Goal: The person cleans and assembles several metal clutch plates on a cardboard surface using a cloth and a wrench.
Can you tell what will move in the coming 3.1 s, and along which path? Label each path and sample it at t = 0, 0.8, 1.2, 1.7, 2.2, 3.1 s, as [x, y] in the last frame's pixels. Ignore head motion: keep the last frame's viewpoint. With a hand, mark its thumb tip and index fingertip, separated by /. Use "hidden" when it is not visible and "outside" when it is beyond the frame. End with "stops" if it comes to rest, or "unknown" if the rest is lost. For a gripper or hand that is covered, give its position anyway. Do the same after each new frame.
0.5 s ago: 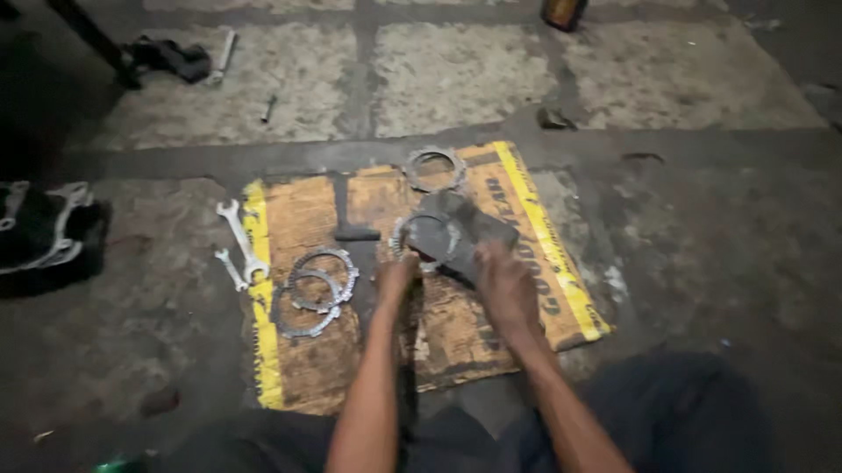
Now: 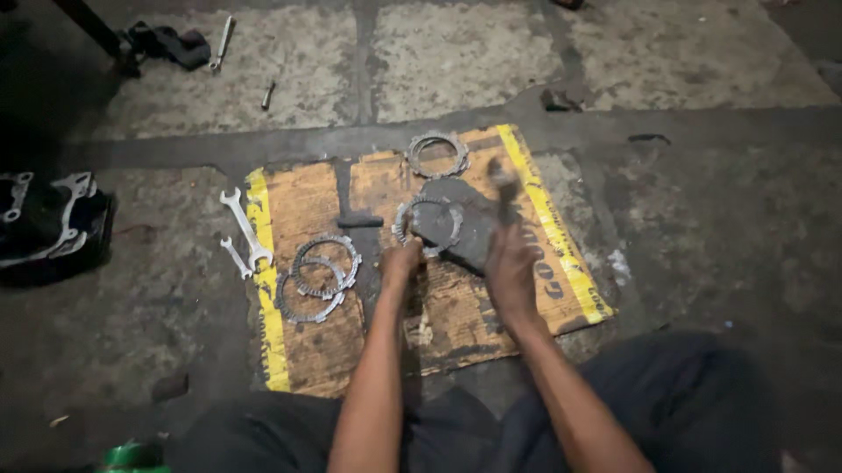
large silver open-end wrench: [508, 234] [486, 267] [484, 262] [505, 260] [526, 226] [490, 219]
left hand: [416, 237]/[405, 249] [417, 238]/[411, 256] [420, 233]/[422, 252] [418, 233]/[418, 255] [415, 237]/[415, 258] [415, 235]/[403, 254]
right hand: [493, 226]/[490, 244] [479, 254]/[486, 260] [476, 257]/[487, 268] [498, 241]/[497, 258] [522, 218]/[514, 220] [484, 228]/[490, 242]

